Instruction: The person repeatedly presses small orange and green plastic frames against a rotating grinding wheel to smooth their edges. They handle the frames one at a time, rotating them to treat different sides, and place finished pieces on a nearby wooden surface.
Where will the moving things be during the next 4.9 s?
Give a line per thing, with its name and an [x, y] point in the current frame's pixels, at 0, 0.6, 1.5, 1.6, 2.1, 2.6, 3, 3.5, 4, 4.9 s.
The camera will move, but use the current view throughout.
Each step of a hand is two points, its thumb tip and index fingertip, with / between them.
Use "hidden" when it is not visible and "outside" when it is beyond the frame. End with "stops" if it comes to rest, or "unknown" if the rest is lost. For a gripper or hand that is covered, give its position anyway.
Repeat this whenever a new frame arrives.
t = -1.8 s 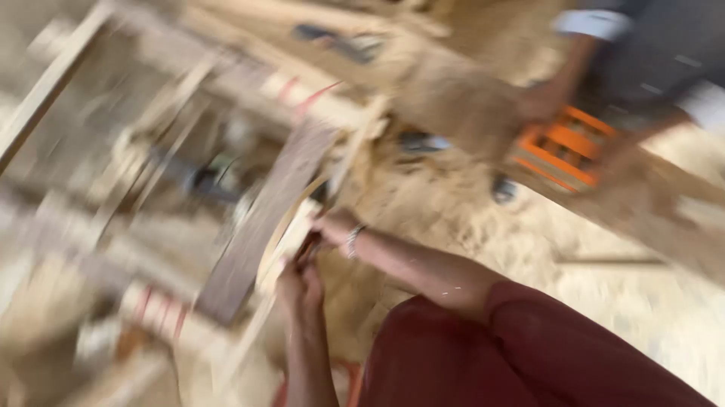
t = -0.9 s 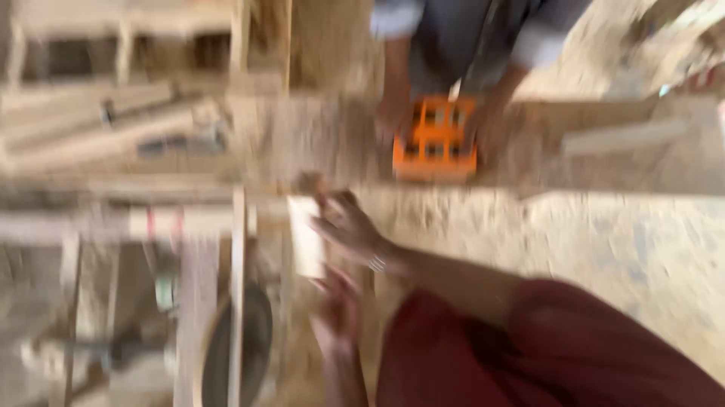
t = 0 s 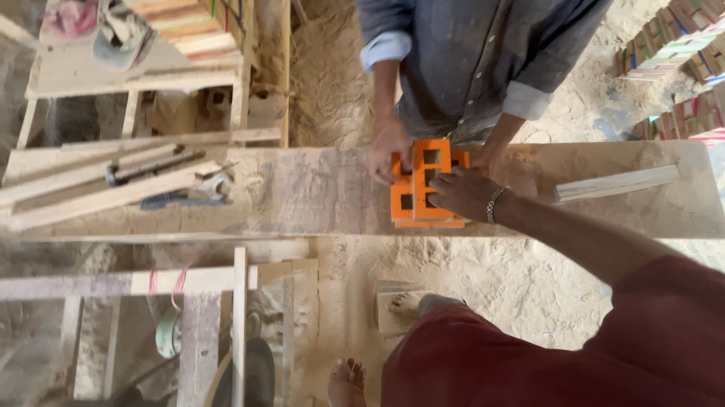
orange three-window wooden frame: [432, 179] [490, 90] stops
orange three-window wooden frame: hidden outside outside outside outside outside outside outside [283, 349] [283, 354]
left hand: [337, 355]/[343, 354] outside outside outside outside outside outside outside [301, 379]/[305, 370] [299, 375]/[302, 380]
right hand: [443, 203]/[432, 196] [371, 360]/[353, 345] [416, 357]/[406, 341] [410, 364]/[401, 349] outside outside/[343, 405] [286, 393]/[308, 393] [268, 372]/[281, 378] [268, 324]/[298, 334] [298, 303]/[310, 296]

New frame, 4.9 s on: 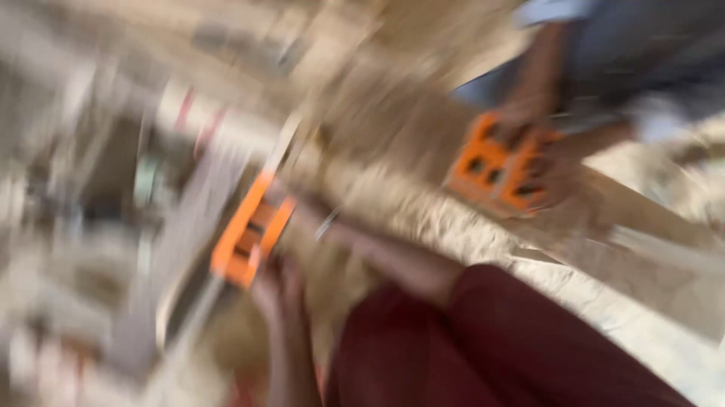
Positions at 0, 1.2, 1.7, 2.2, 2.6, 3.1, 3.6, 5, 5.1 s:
orange three-window wooden frame: [253, 230] [199, 284] [237, 226] [254, 262] [266, 318] [234, 295] [224, 306] [267, 329] [248, 347]
left hand: [258, 254]/[258, 259] [205, 307]/[208, 303] [243, 247]/[250, 244] [283, 282]/[287, 278] [259, 325]/[253, 306] [220, 311]/[239, 307] [215, 315]/[232, 319] [267, 342]/[247, 330] [238, 366]/[231, 351]
right hand: [286, 192]/[296, 192] [213, 243]/[235, 250] [248, 186]/[264, 204] [260, 246]/[271, 230] [251, 306]/[250, 281] [219, 286]/[244, 293] [211, 292]/[241, 289] [267, 321]/[258, 295] [258, 333]/[253, 299]

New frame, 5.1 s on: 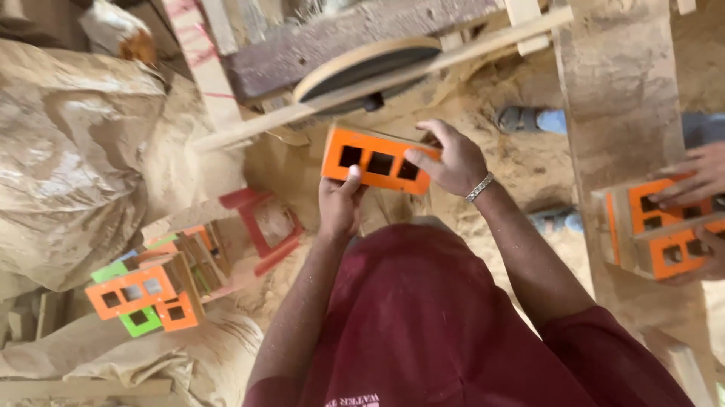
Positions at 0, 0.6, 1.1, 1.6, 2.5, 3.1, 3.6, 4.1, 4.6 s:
orange three-window wooden frame: [379, 161] [319, 112] [366, 107] [412, 93] [503, 102] [420, 172] [364, 146] [373, 143] [426, 121]
left hand: [358, 165]/[356, 150] [308, 130]/[302, 120] [353, 121]/[348, 114] [403, 104]/[398, 107] [476, 124]/[461, 101] [405, 200]/[387, 157] [344, 140]/[362, 138] [357, 130]/[369, 137] [411, 111]/[412, 120]
right hand: [410, 158]/[421, 130] [370, 93]/[364, 112] [417, 83]/[410, 118] [469, 65]/[455, 92] [560, 89]/[539, 91] [419, 190]/[436, 152] [372, 128]/[369, 142] [381, 116]/[387, 135] [435, 94]/[433, 110]

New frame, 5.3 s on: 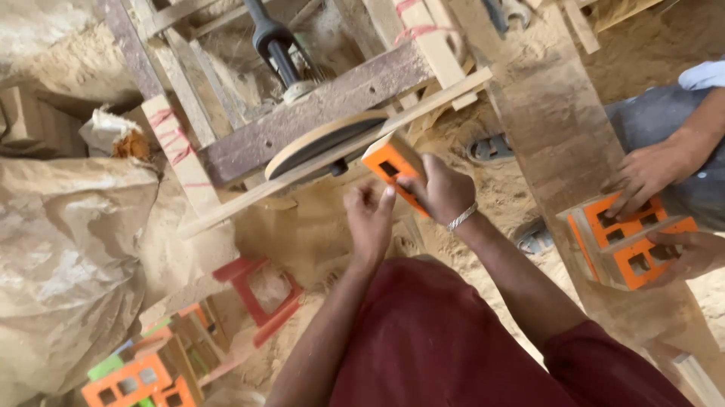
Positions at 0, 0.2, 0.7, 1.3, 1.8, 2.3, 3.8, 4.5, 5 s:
orange three-window wooden frame: [398, 172] [351, 209] [322, 172] [338, 169] [357, 161] [415, 127] hidden hidden [658, 236]
orange three-window wooden frame: [127, 384] [127, 384] [127, 384] [127, 384] [127, 384] [127, 384] [127, 384] outside [226, 284]
left hand: [389, 188]/[381, 181] [355, 213]/[355, 205] [303, 177]/[317, 176] [319, 173]/[322, 178] [348, 169]/[357, 168] [406, 133]/[414, 134] [295, 254]/[298, 266] [154, 398]/[134, 405] [299, 309]/[268, 301]
right hand: [401, 178]/[419, 165] [365, 206]/[360, 184] [358, 157]/[353, 165] [359, 149]/[357, 159] [389, 144]/[384, 158] [445, 108]/[433, 124] [526, 229]/[547, 222] [310, 322]/[308, 295] [292, 304]/[281, 284]

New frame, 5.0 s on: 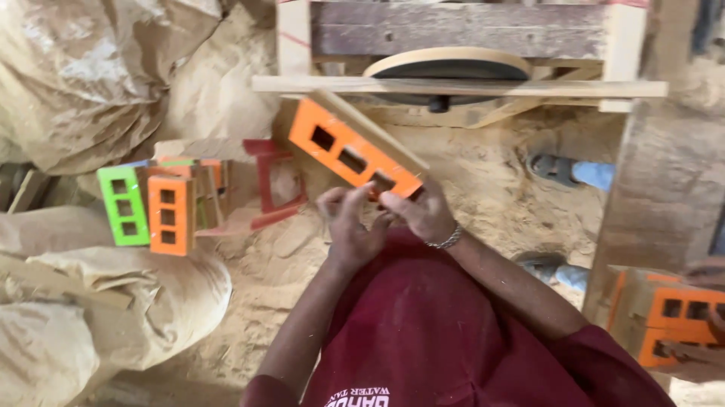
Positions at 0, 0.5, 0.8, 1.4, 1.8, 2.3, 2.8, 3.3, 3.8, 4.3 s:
orange three-window wooden frame: [357, 153] [401, 124] [372, 96] [418, 112] [494, 110] [543, 111] [517, 183] [428, 152] [427, 136] [493, 135]
left hand: [381, 211]/[362, 189] [377, 140]/[376, 137] [353, 109]/[357, 114] [401, 122]/[400, 124] [473, 122]/[471, 128] [525, 120]/[513, 123] [453, 199]/[429, 159] [415, 144]/[426, 140] [416, 129]/[422, 135] [479, 130]/[460, 130]
right hand: [385, 203]/[380, 181] [447, 136]/[431, 143] [425, 99]/[409, 124] [470, 110]/[448, 139] [551, 109]/[519, 130] [613, 98]/[578, 116] [538, 200]/[558, 174] [450, 141]/[428, 145] [449, 123]/[434, 143] [518, 120]/[492, 136]

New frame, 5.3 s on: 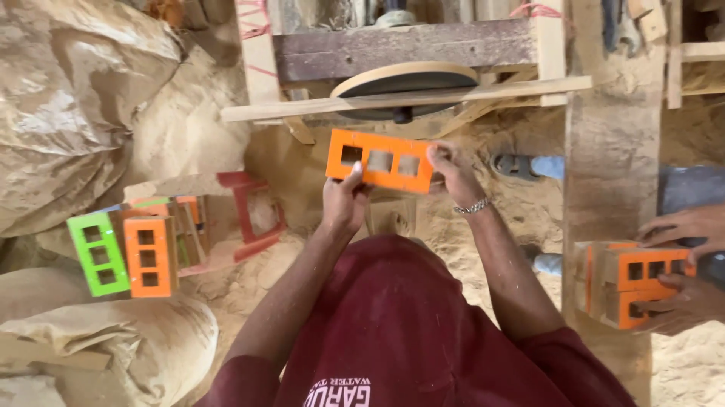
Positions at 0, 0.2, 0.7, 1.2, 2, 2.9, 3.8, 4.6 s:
orange three-window wooden frame: [381, 161] [371, 125] [363, 113] [421, 119] [518, 103] [409, 148] [427, 152] [516, 150]
left hand: [362, 165]/[360, 154] [353, 136]/[344, 126] [349, 124]/[345, 115] [408, 128]/[403, 122] [500, 115]/[494, 112] [393, 135]/[408, 139] [419, 141]/[420, 153] [439, 147]/[436, 139]
right hand: [433, 147]/[425, 149] [415, 123]/[399, 141] [414, 108]/[396, 134] [474, 116]/[452, 139] [575, 100]/[548, 112] [427, 136]/[406, 147] [449, 138]/[433, 158] [509, 174]/[531, 170]

